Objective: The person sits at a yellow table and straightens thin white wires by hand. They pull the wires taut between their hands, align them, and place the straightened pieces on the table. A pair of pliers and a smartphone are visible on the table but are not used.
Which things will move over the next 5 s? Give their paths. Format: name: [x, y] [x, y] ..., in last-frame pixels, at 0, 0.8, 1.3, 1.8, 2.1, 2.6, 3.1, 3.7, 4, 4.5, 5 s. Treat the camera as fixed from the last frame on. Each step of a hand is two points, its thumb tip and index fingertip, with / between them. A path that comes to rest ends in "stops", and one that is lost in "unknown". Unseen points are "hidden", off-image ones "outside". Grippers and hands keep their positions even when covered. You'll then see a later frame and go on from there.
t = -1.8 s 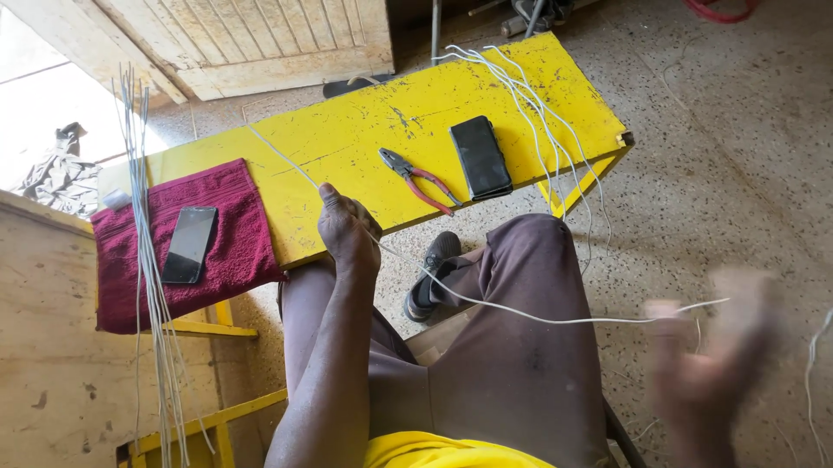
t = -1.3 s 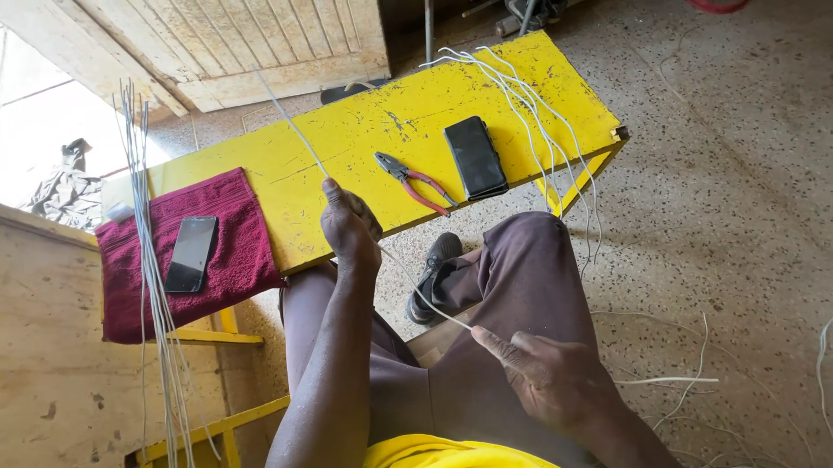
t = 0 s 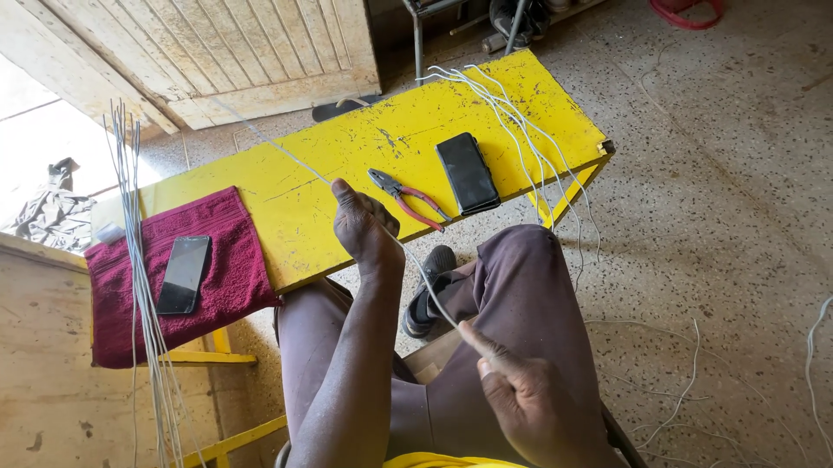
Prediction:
thin white wire: [409, 255] [449, 233] [433, 230] [439, 233] [449, 240] [449, 241] [441, 238] [437, 254] [413, 273] [385, 241] [408, 255]
left hand: [337, 185]/[363, 218] [425, 214]/[432, 211] [454, 238]/[433, 232] [434, 226]/[438, 210] [443, 230]/[436, 224] [442, 229]/[437, 203] [420, 226]/[458, 235] [416, 223]/[451, 226] [377, 210]/[409, 234] [331, 190]/[367, 224] [376, 202]/[399, 229]
right hand: [481, 368]/[461, 320] [557, 315]/[531, 287] [555, 322]/[526, 301] [553, 322]/[527, 293] [556, 320]/[529, 291] [553, 317]/[527, 289] [556, 315]/[535, 299] [533, 316]/[524, 290] [531, 341]/[511, 317] [492, 361]/[476, 325] [512, 355]/[482, 317]

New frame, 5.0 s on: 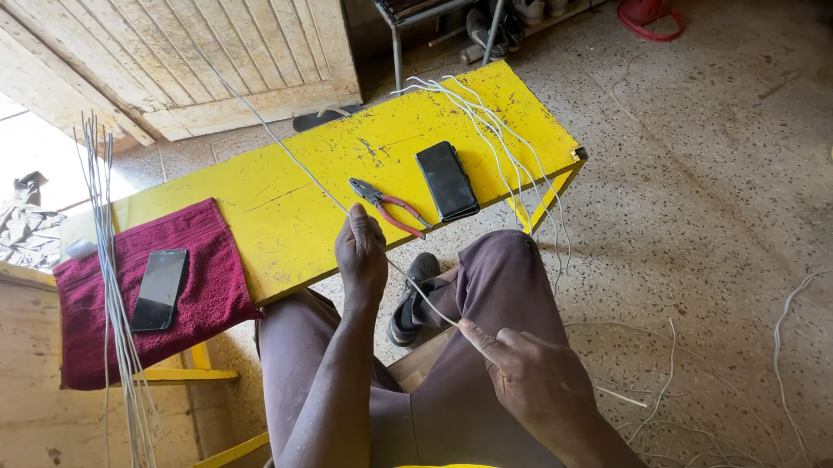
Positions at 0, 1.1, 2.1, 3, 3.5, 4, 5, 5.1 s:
thin white wire: [388, 261] [407, 257] [403, 249] [409, 245] [427, 252] [425, 251] [353, 212] [344, 196]
left hand: [356, 210]/[379, 236] [384, 228]/[412, 245] [395, 228]/[422, 252] [391, 221]/[424, 240] [415, 236]/[452, 259] [410, 232]/[443, 252] [340, 202]/[375, 230] [340, 199]/[375, 231]
right hand: [492, 357]/[462, 320] [520, 348]/[487, 317] [516, 337]/[486, 308] [524, 324]/[536, 355] [527, 329]/[562, 358] [511, 328]/[541, 360] [451, 357]/[434, 319] [451, 351]/[432, 313]

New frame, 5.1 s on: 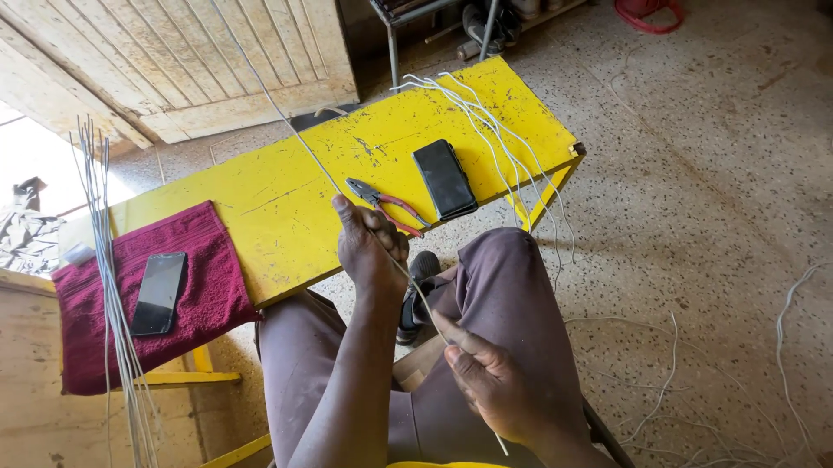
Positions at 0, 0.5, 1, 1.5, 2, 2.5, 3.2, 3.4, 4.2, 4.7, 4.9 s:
thin white wire: [341, 196] [340, 189] [358, 176] [401, 194] [409, 206] [379, 207] [397, 212] [394, 218] [352, 219] [364, 218] [362, 218]
left hand: [337, 199]/[373, 231] [337, 191]/[369, 231] [355, 186]/[396, 210] [422, 217]/[455, 243] [429, 225]/[463, 238] [388, 221]/[422, 241] [408, 224]/[441, 253] [403, 224]/[438, 247] [359, 218]/[388, 245] [370, 217]/[390, 252] [367, 219]/[385, 256]
right hand: [450, 351]/[431, 313] [454, 342]/[440, 307] [457, 336]/[443, 302] [498, 334]/[473, 306] [522, 337]/[498, 314] [479, 341]/[455, 319] [496, 344]/[467, 328] [495, 339]/[468, 326] [446, 335]/[438, 316] [437, 342]/[423, 305] [438, 346]/[424, 310]

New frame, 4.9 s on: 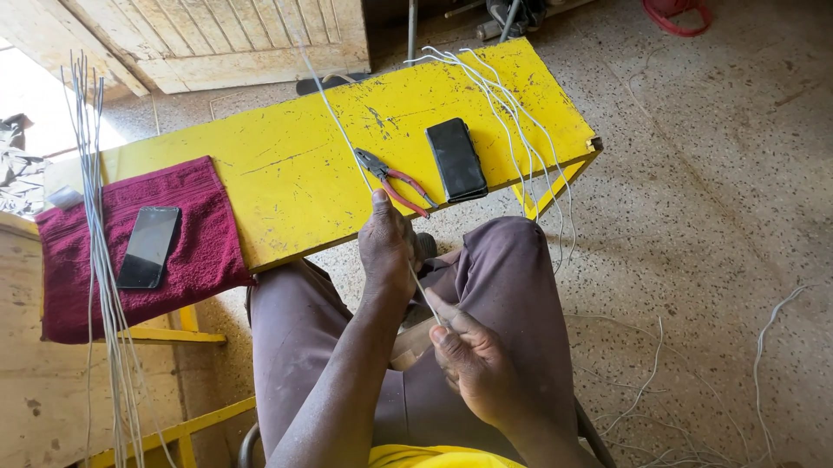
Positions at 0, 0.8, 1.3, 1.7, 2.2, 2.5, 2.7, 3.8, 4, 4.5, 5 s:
thin white wire: [371, 192] [382, 184] [383, 192] [382, 190] [388, 191] [388, 187] [375, 186] [404, 190] [405, 192] [366, 187] [335, 194]
left hand: [376, 193]/[391, 234] [389, 189]/[400, 235] [388, 196]/[399, 241] [385, 195]/[389, 239] [391, 196]/[391, 239] [390, 193]/[392, 237] [378, 196]/[388, 236] [406, 197]/[406, 236] [406, 199]/[407, 236] [368, 192]/[388, 225] [340, 197]/[361, 229]
right hand: [438, 331]/[426, 294] [449, 319]/[426, 354] [435, 319]/[432, 362] [427, 327]/[431, 382] [426, 334]/[443, 390] [427, 330]/[445, 387] [431, 325]/[447, 383] [425, 326]/[446, 384] [424, 326]/[447, 384] [428, 332]/[404, 379] [419, 333]/[414, 370]

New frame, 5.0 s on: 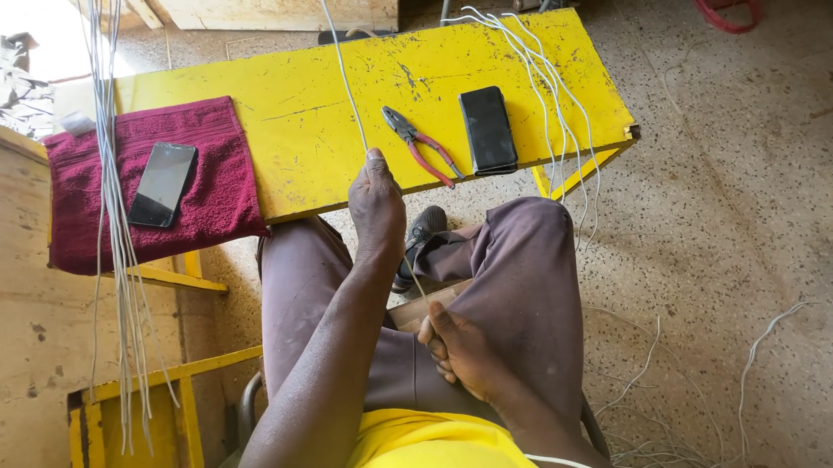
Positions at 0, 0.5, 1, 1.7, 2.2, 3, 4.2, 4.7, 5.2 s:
thin white wire: [366, 149] [379, 145] [384, 143] [370, 153] [365, 157] [379, 161] [399, 178] [419, 203] [430, 195]
left hand: [370, 153]/[388, 190] [385, 154]/[405, 192] [387, 149]/[392, 190] [372, 157]/[385, 195] [366, 159]/[385, 197] [377, 161]/[399, 188] [377, 143]/[400, 181] [393, 152]/[415, 177] [390, 144]/[409, 165]
right hand: [435, 303]/[425, 339] [428, 304]/[428, 343] [437, 305]/[401, 305] [433, 300]/[410, 315] [426, 305]/[400, 306] [439, 333]/[416, 333] [441, 305]/[434, 261] [454, 305]/[446, 264] [494, 288]/[480, 251]

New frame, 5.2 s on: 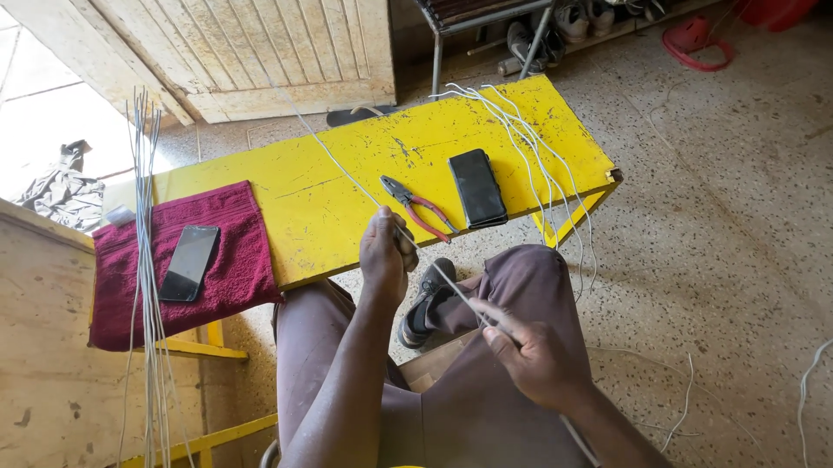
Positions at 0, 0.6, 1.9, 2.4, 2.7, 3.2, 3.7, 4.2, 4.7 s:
thin white wire: [422, 252] [465, 280] [415, 305] [441, 314] [443, 313] [441, 326] [496, 345] [480, 352] [436, 341]
left hand: [383, 211]/[402, 227] [436, 237]/[450, 256] [327, 216]/[352, 238] [394, 236]/[412, 259] [403, 235]/[415, 257] [372, 224]/[387, 226] [425, 234]/[445, 245] [346, 217]/[379, 227] [216, 229]/[250, 223]
right hand: [489, 335]/[473, 300] [477, 302]/[456, 276] [452, 349]/[437, 325] [447, 329]/[450, 326] [450, 331]/[451, 327] [462, 361]/[449, 327] [471, 323]/[457, 290] [479, 360]/[463, 331] [520, 401]/[497, 382]

